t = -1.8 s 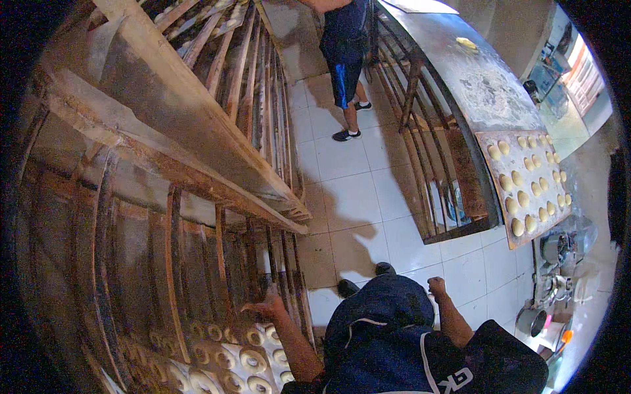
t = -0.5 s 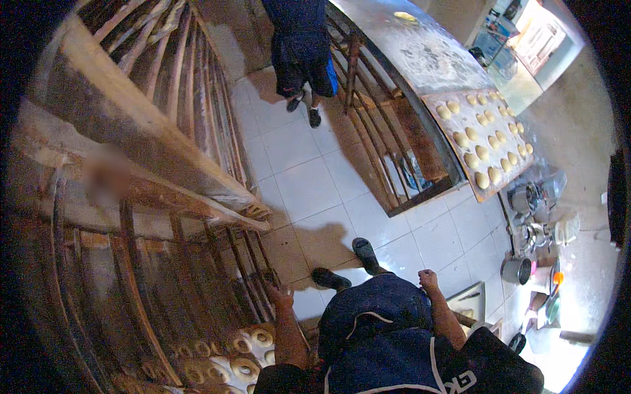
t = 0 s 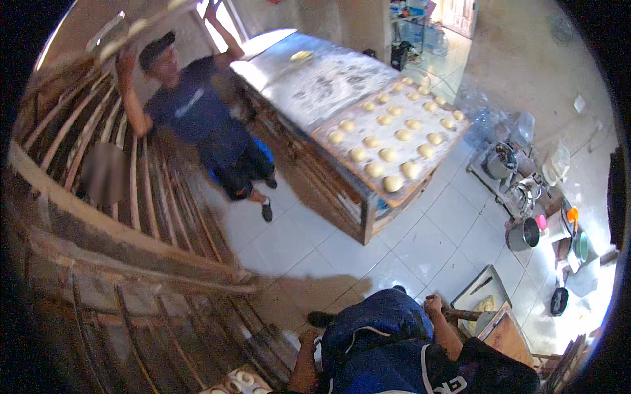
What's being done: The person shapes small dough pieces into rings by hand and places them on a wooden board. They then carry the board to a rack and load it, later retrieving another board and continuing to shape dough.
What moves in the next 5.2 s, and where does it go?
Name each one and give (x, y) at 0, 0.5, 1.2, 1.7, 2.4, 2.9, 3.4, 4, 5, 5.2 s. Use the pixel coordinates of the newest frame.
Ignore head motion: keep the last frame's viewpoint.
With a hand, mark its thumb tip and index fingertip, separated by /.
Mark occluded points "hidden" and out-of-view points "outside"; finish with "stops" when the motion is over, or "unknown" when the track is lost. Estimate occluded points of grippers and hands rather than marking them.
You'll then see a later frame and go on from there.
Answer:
left hand: (307, 324)/(311, 322) (380, 299)/(374, 302) (437, 222)/(434, 224) (468, 185)/(470, 188) (450, 147)/(451, 149) (452, 141)/(452, 144) (459, 137)/(460, 141) (462, 146)/(463, 145) (461, 156)/(457, 156) (464, 154)/(459, 154)
right hand: (426, 298)/(425, 300) (481, 269)/(481, 267) (510, 241)/(511, 240) (514, 167)/(514, 167) (425, 45)/(422, 47) (408, 57)/(406, 57) (409, 78)/(405, 76) (376, 75)/(371, 81) (361, 91)/(360, 91) (361, 91)/(360, 91)

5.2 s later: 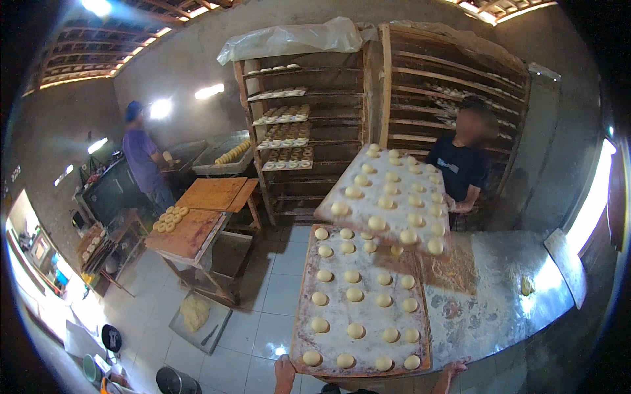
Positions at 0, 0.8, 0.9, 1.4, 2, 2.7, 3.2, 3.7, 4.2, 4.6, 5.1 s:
left hand: (285, 356)/(292, 360) (284, 358)/(292, 358) (284, 359)/(291, 359) (284, 358)/(286, 363) (284, 360)/(286, 363) (282, 362)/(283, 364) (325, 372)/(322, 365) (380, 377)/(373, 366) outside/(372, 390) outside outside
right hand: (465, 351)/(470, 357) (465, 356)/(470, 362) (465, 357)/(471, 362) (465, 358)/(474, 364) (469, 360)/(475, 367) (469, 360)/(478, 364) (424, 368)/(428, 356) (413, 376)/(418, 366) (403, 382)/(404, 381) (394, 378)/(395, 380) (418, 385)/(415, 389)

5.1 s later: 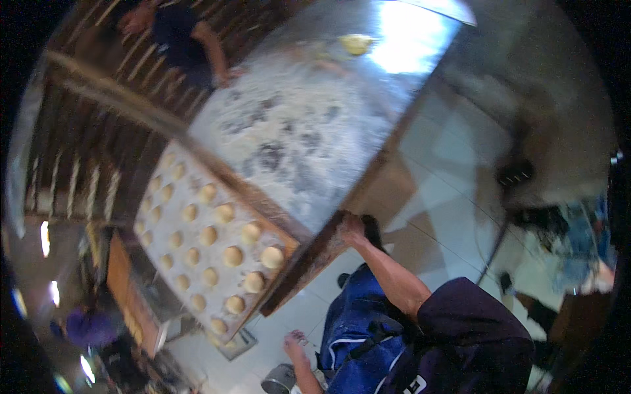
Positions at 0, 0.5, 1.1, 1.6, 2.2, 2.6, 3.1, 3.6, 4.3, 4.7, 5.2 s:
empty floured wooden board: (308, 262) (369, 270) (375, 243) (405, 192) (411, 191) (407, 207) (416, 240) (425, 294) (298, 324) (218, 216) (204, 204)
left hand: (288, 332)/(297, 330) (310, 320)/(301, 304) (344, 301)/(324, 295) (393, 231)/(394, 241) (413, 235)/(411, 244) (447, 243)/(449, 245) (490, 241)/(492, 238) (504, 249)/(505, 248) (400, 391)/(397, 389) (234, 334)/(233, 339) (162, 238)/(146, 236)
right hand: (340, 222)/(345, 224) (431, 243)/(430, 223) (407, 185)/(402, 187) (383, 162)/(380, 162) (400, 142)/(399, 138) (404, 144)/(404, 139) (394, 176)/(398, 175) (395, 219)/(394, 221) (405, 221)/(387, 210) (310, 170)/(303, 157) (218, 165)/(210, 140)

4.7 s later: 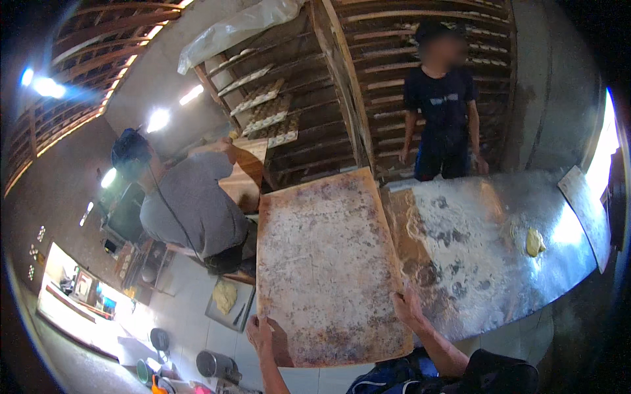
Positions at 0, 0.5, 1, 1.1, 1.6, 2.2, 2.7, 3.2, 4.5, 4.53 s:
empty floured wooden board: (327, 268) (328, 253) (327, 250) (328, 251) (326, 266) (325, 280) (459, 290) (464, 372) hidden hidden
small dough piece (ring-shaped 1): (339, 315) (339, 315) (339, 315) (339, 315) (339, 315) (339, 315) (339, 315) (339, 315) (346, 268) (347, 268)
small round dough piece: (368, 314) (368, 314) (368, 314) (368, 314) (368, 314) (368, 314) (368, 314) (368, 314) (372, 276) (372, 278)
left hand: (264, 318)/(259, 319) (288, 241)/(281, 229) (315, 209)/(307, 197) (317, 210)/(310, 199) (305, 235)/(295, 222) (271, 305)/(267, 299) (348, 335)/(352, 319) (390, 365)/(392, 354) (345, 279)/(341, 273) (348, 278)/(342, 271)
right hand: (395, 296)/(401, 285) (355, 242)/(365, 223) (351, 215)/(359, 197) (355, 216)/(363, 201) (352, 232)/(357, 213) (392, 325)/(409, 321) (448, 381)/(456, 381) outside (375, 281)/(379, 270) (373, 281)/(378, 270)

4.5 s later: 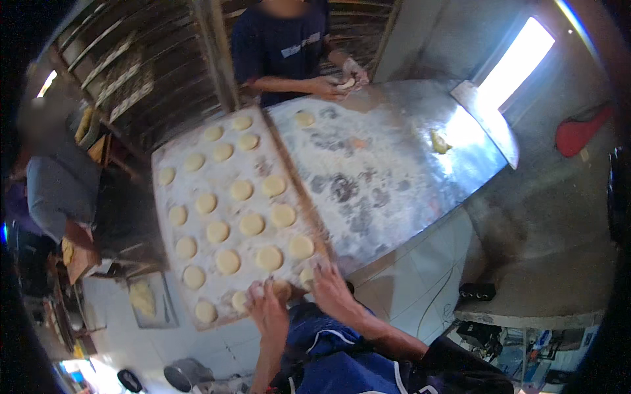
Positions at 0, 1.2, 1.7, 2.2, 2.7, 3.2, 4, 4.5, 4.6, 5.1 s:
small dough piece (ring-shaped 1): (280, 290) (402, 170) (399, 182) (376, 198) (372, 220) (356, 231) (344, 264) (314, 284) stops
small round dough piece: (309, 277) (372, 190) stops
left hand: (280, 293)/(267, 287) (403, 174)/(397, 169) (392, 186)/(379, 175) (367, 199)/(361, 196) (351, 206)/(356, 219) (330, 226)/(338, 231) (322, 261)/(330, 265) (286, 284)/(287, 287) (292, 285)/(287, 286) (286, 279)/(274, 282)
right hand: (315, 282)/(315, 265) (401, 180)/(402, 166) (407, 188)/(390, 173) (370, 199)/(366, 202) (370, 211)/(366, 218) (359, 224)/(363, 235) (346, 258)/(352, 262) (321, 278)/(316, 260) (323, 270)/(317, 249) (300, 263)/(291, 251)

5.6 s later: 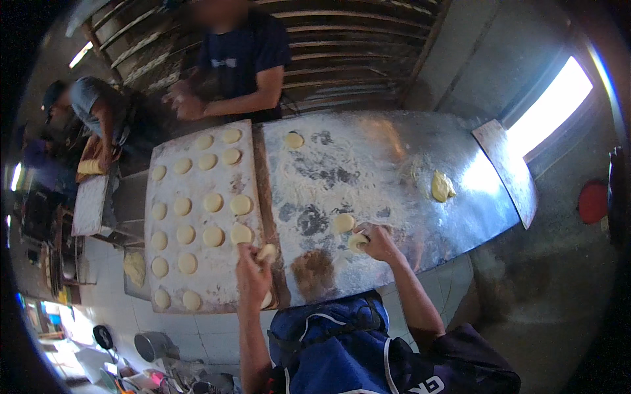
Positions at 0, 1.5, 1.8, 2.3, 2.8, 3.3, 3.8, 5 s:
small dough piece (ring-shaped 2): (265, 254) (349, 239) (332, 246) (306, 262) (301, 264) (279, 270) (214, 298) (221, 294)
small round dough piece: (358, 241) (345, 235) stops
small round dough piece: (213, 235) (213, 235) (213, 235) (213, 235) (213, 235) (213, 235) (213, 235) (324, 236)
small round dough piece: (242, 234) (242, 234) (242, 234) (242, 234) (242, 234) (242, 234) (242, 234) (367, 229)
left hand: (267, 260)/(256, 250) (331, 231)/(328, 232) (315, 234)/(321, 243) (291, 245)/(299, 253) (287, 251)/(294, 260) (262, 261)/(273, 268) (204, 293)/(202, 292) (329, 236)/(318, 224)
right hand: (357, 246)/(357, 232) (360, 217)/(346, 237) (337, 228)/(332, 247) (309, 251)/(321, 264) (298, 254)/(311, 267) (281, 271)/(288, 273) (236, 287)/(234, 254) (375, 225)/(378, 219)

